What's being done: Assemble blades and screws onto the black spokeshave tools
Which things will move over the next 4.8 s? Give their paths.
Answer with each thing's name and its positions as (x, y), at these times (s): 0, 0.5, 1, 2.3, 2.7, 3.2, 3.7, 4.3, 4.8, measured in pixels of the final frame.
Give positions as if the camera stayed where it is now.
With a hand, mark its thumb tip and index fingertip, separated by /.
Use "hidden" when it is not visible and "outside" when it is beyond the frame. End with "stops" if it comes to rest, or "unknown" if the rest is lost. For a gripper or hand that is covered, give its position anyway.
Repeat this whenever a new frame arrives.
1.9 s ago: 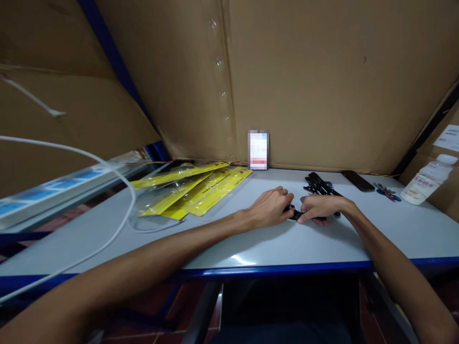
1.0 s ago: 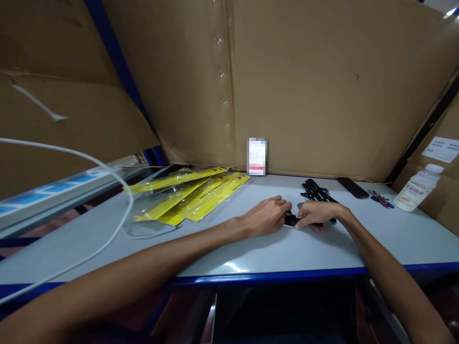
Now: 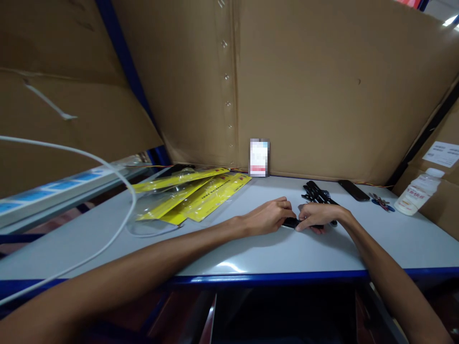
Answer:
black spokeshave: (293, 223) (294, 223) (294, 225) (294, 222) (303, 221) (290, 192) stops
black spokeshave: (311, 194) (311, 194) (311, 194) (311, 194) (311, 194) (315, 199) (318, 204) (308, 209) (309, 208)
left hand: (285, 216)/(298, 222) (289, 217)/(295, 216) (291, 219)/(289, 222) (281, 218)/(287, 221) (291, 216)/(294, 216) (292, 223)/(296, 219) (293, 223)/(293, 221) (292, 224)/(304, 214) (290, 218)/(287, 219)
right hand: (296, 232)/(310, 228) (297, 232)/(311, 228) (294, 234)/(310, 228) (295, 232)/(312, 229) (309, 231)/(321, 231) (303, 196)/(306, 195) (312, 206)/(314, 201) (312, 219)/(307, 212) (317, 221)/(312, 211)

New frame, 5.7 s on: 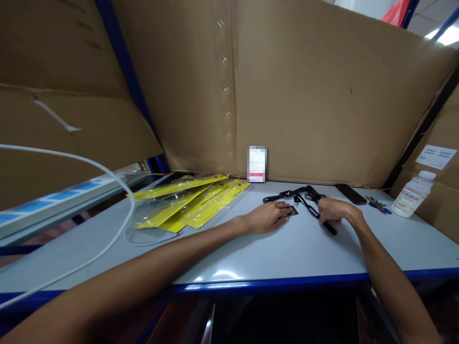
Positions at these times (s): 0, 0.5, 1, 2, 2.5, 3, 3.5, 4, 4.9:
black spokeshave: (315, 212) (306, 219) (305, 220) (297, 216) stops
flat steel blade: (293, 211) (277, 213) (281, 213) (291, 214) (291, 217) stops
left hand: (288, 218)/(294, 213) (277, 219)/(279, 207) (275, 218)/(274, 211) (286, 212)/(288, 209) (283, 215)/(288, 208) (285, 221)/(289, 219) (284, 219)/(290, 219) (289, 224)/(290, 219) (291, 225)/(291, 225)
right hand: (323, 223)/(326, 223) (323, 234)/(321, 227) (321, 231)/(321, 225) (307, 224)/(308, 223) (305, 224)/(307, 224) stops

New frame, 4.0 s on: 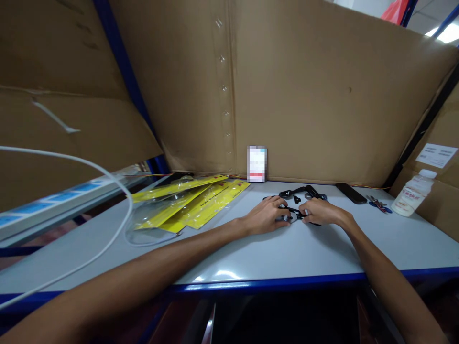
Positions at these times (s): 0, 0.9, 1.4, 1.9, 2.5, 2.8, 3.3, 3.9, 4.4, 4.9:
left hand: (290, 224)/(290, 219) (291, 225)/(291, 225) (286, 219)/(289, 217) (287, 219)/(291, 214) (287, 226)/(293, 218) (289, 226)/(293, 214) (270, 196)/(273, 198) (269, 201)/(275, 202) (260, 219)/(254, 214) (266, 219)/(261, 221)
right hand: (305, 221)/(306, 220) (304, 222)/(305, 221) (305, 222)/(306, 221) (296, 221)/(306, 223) (294, 220)/(305, 224) (294, 222)/(305, 225) (298, 216)/(309, 220) (297, 224)/(310, 224) stops

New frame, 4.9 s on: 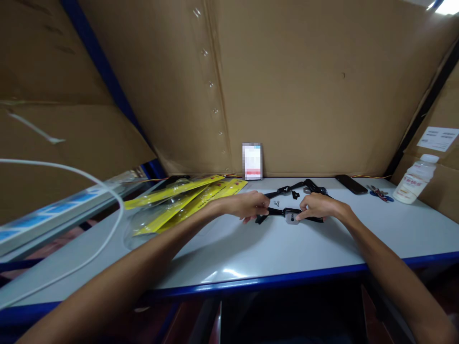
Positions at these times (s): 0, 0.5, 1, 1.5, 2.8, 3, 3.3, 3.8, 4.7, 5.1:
small black cap plate: (260, 219) (288, 211) stops
left hand: (265, 215)/(259, 218) (286, 213)/(282, 213) (287, 216)/(289, 208) (286, 210)/(284, 210) (292, 220)/(290, 211) (292, 228)/(290, 213) (291, 223)/(289, 214) (282, 198)/(281, 192) (273, 202)/(276, 202) (276, 203)/(274, 204)

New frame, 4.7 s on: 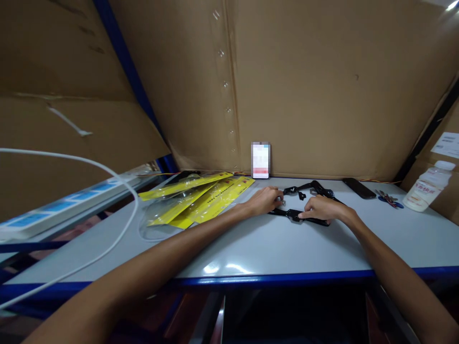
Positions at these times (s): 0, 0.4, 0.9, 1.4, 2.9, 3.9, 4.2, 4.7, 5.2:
left hand: (279, 201)/(282, 202) (282, 203)/(280, 204) (280, 202)/(281, 203) (285, 207)/(286, 209) (297, 215)/(296, 222) (293, 214)/(292, 219) (291, 213)/(292, 218) stops
right hand: (299, 218)/(314, 220) (300, 218)/(315, 219) (300, 218)/(314, 219) (299, 218)/(314, 219) (306, 224)/(309, 221) stops

